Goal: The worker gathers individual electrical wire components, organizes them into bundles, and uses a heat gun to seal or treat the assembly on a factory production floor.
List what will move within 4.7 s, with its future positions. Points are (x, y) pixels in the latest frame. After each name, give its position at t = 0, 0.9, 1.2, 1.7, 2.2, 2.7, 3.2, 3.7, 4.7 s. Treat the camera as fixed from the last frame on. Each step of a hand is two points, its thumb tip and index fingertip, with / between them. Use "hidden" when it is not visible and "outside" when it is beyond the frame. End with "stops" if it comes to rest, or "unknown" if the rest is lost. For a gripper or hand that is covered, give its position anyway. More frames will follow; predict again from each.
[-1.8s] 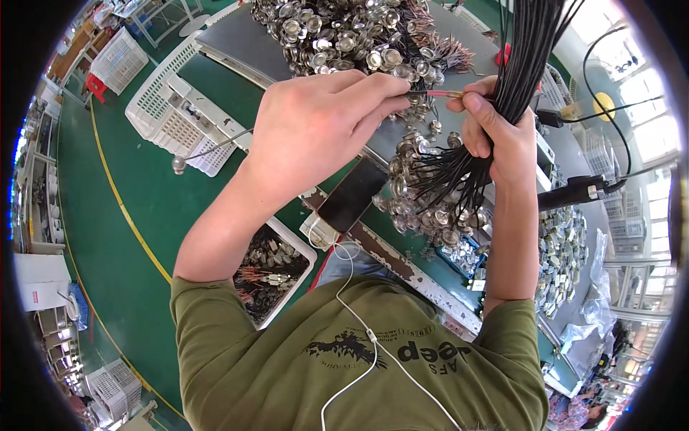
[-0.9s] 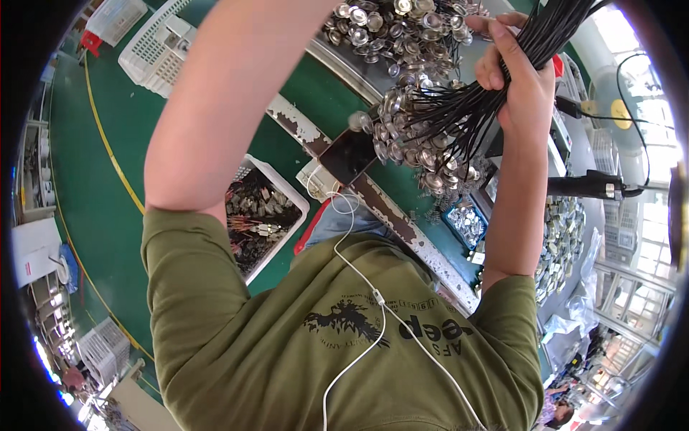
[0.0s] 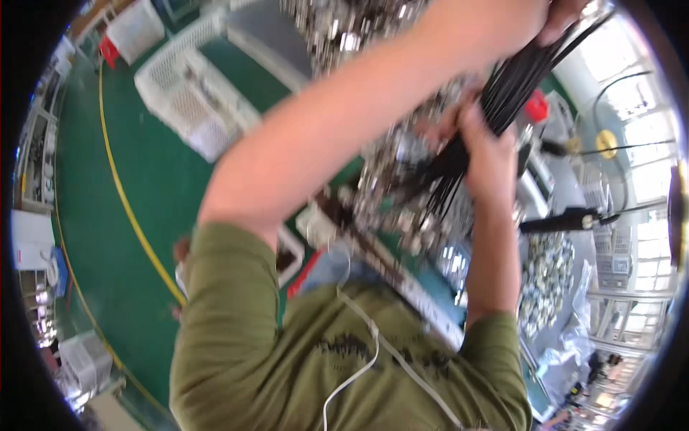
bundle of black wires with metal caps and copper tips: (495, 110) (491, 145) (487, 155) (499, 149) (502, 152) (501, 154) (500, 148) (447, 104) (442, 108)
right hand: (452, 103)/(450, 94) (429, 187)/(434, 173) (425, 197)/(428, 188) (452, 204)/(444, 187) (464, 212)/(454, 190) (458, 213)/(451, 190) (456, 210)/(444, 182) (400, 115)/(416, 97) (378, 131)/(405, 107)

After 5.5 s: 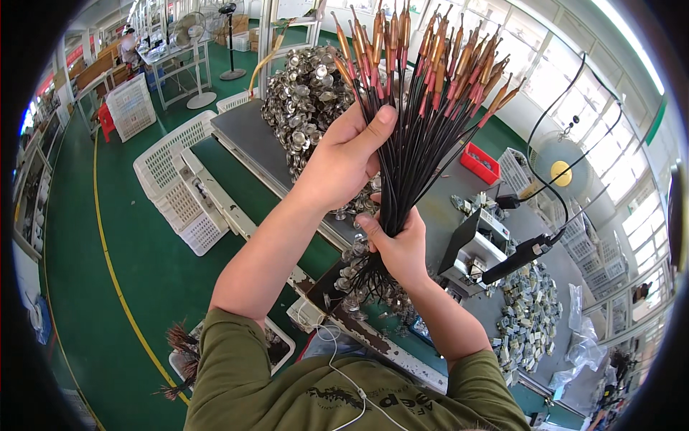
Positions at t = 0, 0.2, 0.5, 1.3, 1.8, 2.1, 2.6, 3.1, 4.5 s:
bundle of black wires with metal caps and copper tips: (397, 199) (403, 197) (397, 205) (423, 210) (447, 196) (450, 192) (456, 189) (464, 177) (453, 203)
single black wire with metal cap: hidden hidden hidden hidden hidden (400, 222) (406, 207) (408, 178) hidden
left hand: (385, 99)/(405, 98) (391, 109)/(384, 80) (420, 133)/(389, 73) (407, 217)/(406, 199) (403, 245)/(395, 234) (394, 230)/(389, 223) (367, 256)/(380, 251) (312, 228)/(331, 209) (390, 198)/(380, 174)
right hand: (357, 219)/(373, 200) (363, 212)/(382, 198) (359, 224)/(373, 211) (437, 147)/(437, 141) (457, 150)/(455, 158) (463, 145)/(461, 152) (462, 151)/(462, 165) (470, 140)/(457, 148) (430, 187)/(433, 185)

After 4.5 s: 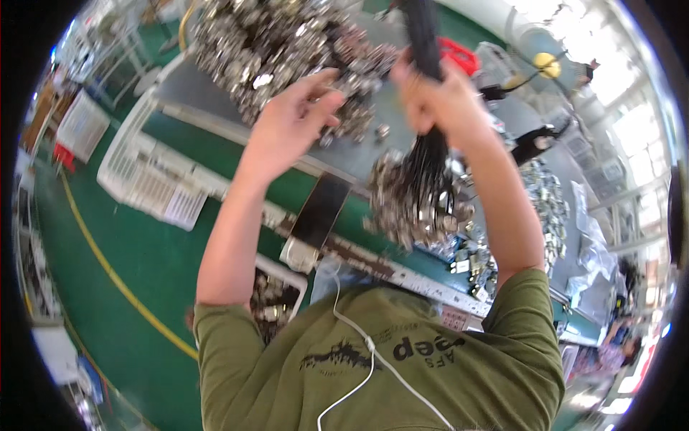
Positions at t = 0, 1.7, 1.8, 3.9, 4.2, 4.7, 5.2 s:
bundle of black wires with metal caps and copper tips: (430, 92) (437, 168) (438, 166) (482, 154) (421, 188) (394, 179) (402, 190)
left hand: (346, 101)/(330, 77) (385, 79)/(404, 75) (390, 79)/(410, 74) (375, 76)/(373, 7) (396, 225)/(397, 192) (398, 202)/(371, 189) (335, 152)/(329, 118)
right hand: (394, 76)/(399, 75) (421, 202)/(433, 202) (423, 201)/(436, 203) (430, 108)/(432, 87) (438, 139)/(431, 120) (425, 231)/(431, 206) (511, 283)/(526, 268)

